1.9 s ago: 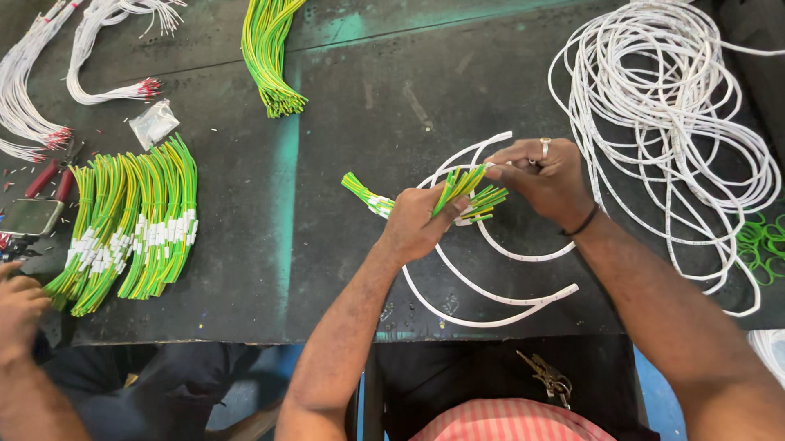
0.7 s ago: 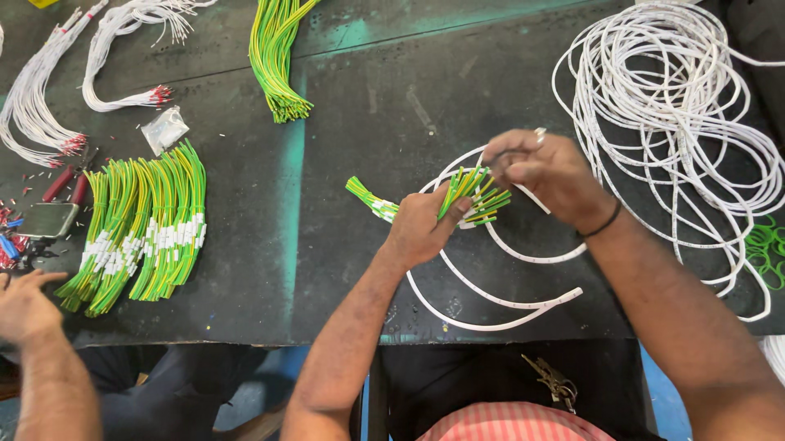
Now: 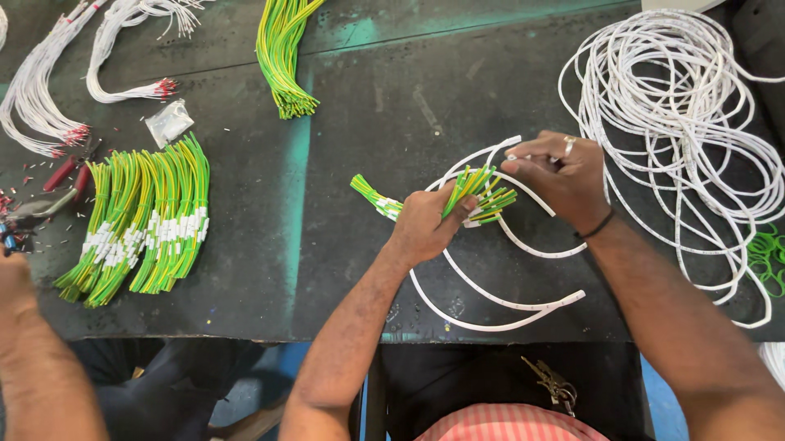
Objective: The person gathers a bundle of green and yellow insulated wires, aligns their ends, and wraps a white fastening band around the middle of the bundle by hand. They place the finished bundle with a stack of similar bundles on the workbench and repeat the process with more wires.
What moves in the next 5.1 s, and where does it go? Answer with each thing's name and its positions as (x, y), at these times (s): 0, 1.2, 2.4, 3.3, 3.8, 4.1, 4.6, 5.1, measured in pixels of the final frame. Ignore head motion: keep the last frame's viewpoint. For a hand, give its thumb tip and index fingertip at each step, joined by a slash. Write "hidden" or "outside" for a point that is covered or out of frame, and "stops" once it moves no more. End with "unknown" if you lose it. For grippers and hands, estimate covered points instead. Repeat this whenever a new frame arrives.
green and yellow wire bundle with white sleeves: (437, 208) (452, 215) (434, 213) (436, 212) (449, 220) (456, 215) (440, 213) (438, 211)
short white marker sleeve tube: (573, 252) (578, 249) (571, 251) (568, 246) (574, 245) (578, 240) (571, 243) (564, 222)
left hand: (472, 201)/(471, 188) (495, 205)/(483, 195) (468, 201)/(463, 185) (474, 202)/(470, 193) (490, 207)/(476, 194) (494, 196)/(489, 174) (481, 199)/(479, 186) (478, 201)/(475, 195)
right hand: (507, 167)/(514, 156) (513, 189)/(510, 180) (508, 165)/(500, 159) (504, 178)/(499, 170) (504, 195)/(499, 194) (512, 187)/(508, 187) (518, 165)/(515, 159) (507, 174)/(506, 164)

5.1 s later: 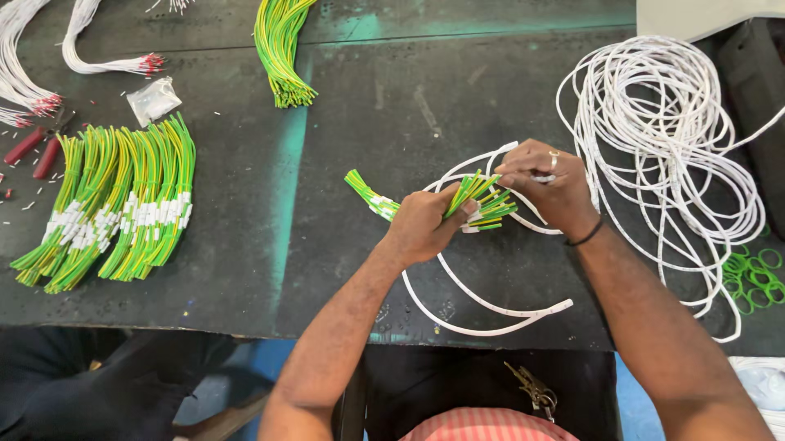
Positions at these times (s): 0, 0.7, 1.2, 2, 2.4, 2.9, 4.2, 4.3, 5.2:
short white marker sleeve tube: (554, 232) (555, 231) (581, 184) (586, 191) (583, 172) (534, 215) (563, 162) stops
right hand: (502, 181)/(502, 171) (506, 176)/(510, 168) (497, 193)/(498, 173) (499, 177)/(497, 168) (495, 182)/(496, 170) (510, 189)/(501, 182) (483, 212)/(476, 211) (481, 214)/(474, 208) (481, 194)/(476, 193)

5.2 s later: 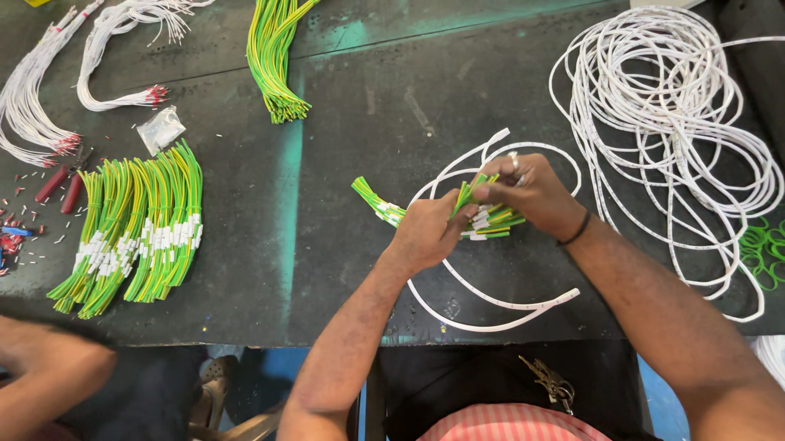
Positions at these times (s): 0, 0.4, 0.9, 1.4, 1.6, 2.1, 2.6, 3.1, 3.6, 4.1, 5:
short white marker sleeve tube: (558, 151) (524, 198) (548, 126) (538, 137) (539, 139) (548, 141) (553, 137) (543, 127) (538, 134) (539, 129) (542, 128)
right hand: (480, 189)/(476, 188) (514, 157)/(500, 153) (492, 175)/(491, 165) (502, 177)/(496, 168) (497, 183)/(490, 180) (485, 198)/(475, 186) (504, 164)/(495, 150) (494, 177)/(494, 164) (494, 180)/(497, 172) (506, 171)/(495, 165) (494, 179)/(491, 168)

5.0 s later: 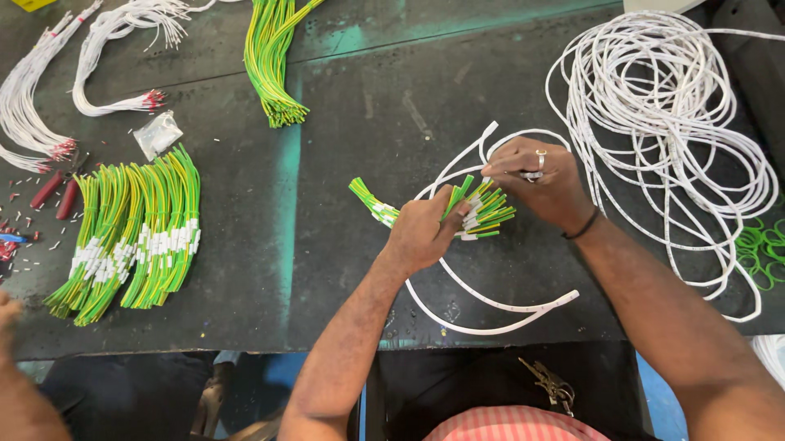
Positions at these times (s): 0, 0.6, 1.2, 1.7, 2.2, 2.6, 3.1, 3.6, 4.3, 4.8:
green and yellow wire bundle with white sleeves: (429, 219) (434, 222) (433, 223) (433, 222) (433, 221) (438, 225) (462, 212) (462, 207) (432, 225) (434, 227)
short white marker sleeve tube: (540, 131) (537, 135) (538, 135) (538, 136) (534, 134) (530, 138) (514, 139) (509, 156) (526, 138) (526, 140)
left hand: (466, 208)/(451, 208) (473, 214)/(458, 206) (470, 213)/(459, 198) (470, 210)/(456, 213) (470, 210)/(453, 215) (478, 216)/(468, 210) (498, 200)/(497, 170) (502, 193)/(495, 189) (476, 208)/(459, 216) (479, 219)/(462, 218)
right hand: (493, 182)/(490, 171) (489, 193)/(488, 187) (485, 198)/(480, 201) (498, 174)/(492, 159) (491, 184)/(487, 176) (485, 198)/(483, 190) (501, 201)/(487, 192) (497, 181)/(496, 178) (493, 186)/(488, 177) (485, 208)/(480, 199)

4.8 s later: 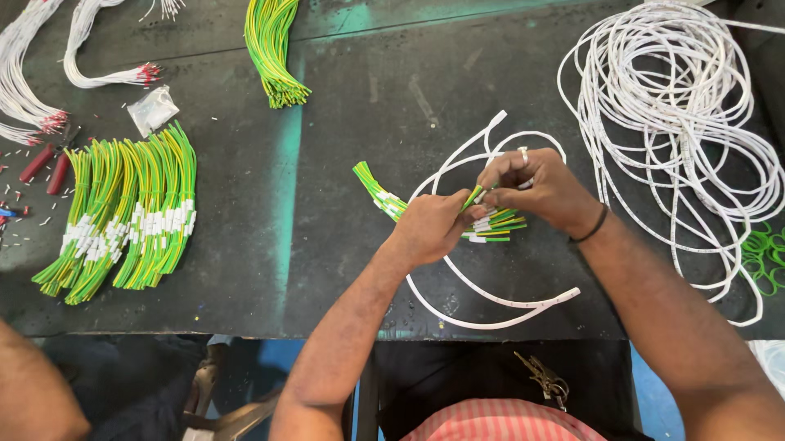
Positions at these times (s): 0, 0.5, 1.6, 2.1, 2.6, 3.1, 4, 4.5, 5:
green and yellow wire bundle with white sleeves: (435, 218) (431, 218) (436, 221) (435, 220) (435, 219) (436, 220) (440, 204) (455, 200) (447, 198)
left hand: (482, 212)/(465, 210) (475, 211)/(456, 213) (481, 216)/(467, 214) (480, 218)/(469, 214) (480, 217)/(465, 217) (479, 218)/(473, 214) (456, 193)/(464, 184) (461, 236)/(453, 211) (450, 226)/(442, 202)
right hand: (489, 201)/(484, 191) (505, 167)/(496, 156) (491, 193)/(487, 182) (490, 192)/(494, 187) (497, 178)/(496, 168) (488, 195)/(483, 185) (482, 242)/(446, 186) (446, 185)/(440, 205) (414, 213)/(407, 222)

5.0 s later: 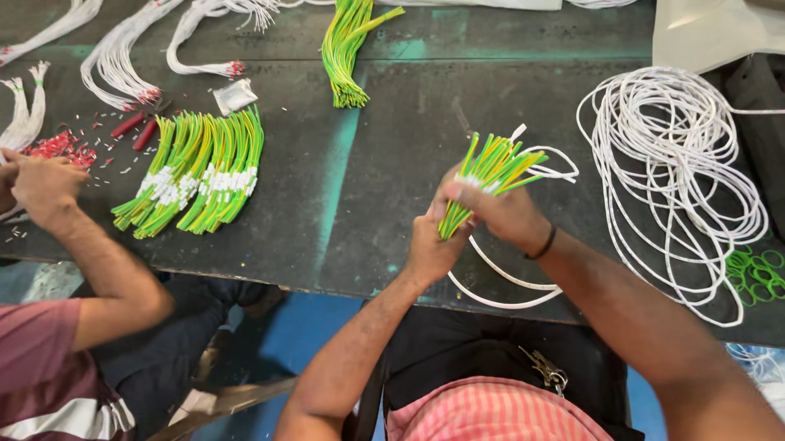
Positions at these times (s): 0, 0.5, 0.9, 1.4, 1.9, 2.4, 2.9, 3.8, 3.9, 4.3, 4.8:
green and yellow wire bundle with white sleeves: (476, 187) (467, 185) (434, 189) (438, 180) (439, 178) (440, 183) (432, 173) (417, 180) (416, 177) (419, 182) (421, 189)
left hand: (473, 217)/(469, 196) (471, 220)/(458, 213) (461, 224)/(459, 217) (470, 219)/(453, 203) (474, 219)/(459, 214) (468, 228)/(444, 194) (404, 157)/(397, 132) (413, 220)/(407, 206) (416, 228)/(409, 210) (403, 205)/(397, 185) (419, 221)/(402, 205)
right hand: (449, 190)/(441, 200) (468, 183)/(449, 138) (426, 196)/(409, 193) (458, 160)/(441, 161) (471, 171)/(453, 170) (447, 216)/(446, 197) (425, 233)/(421, 197) (421, 232)/(417, 208) (422, 233)/(418, 212) (432, 219)/(418, 204) (431, 211)/(426, 206)

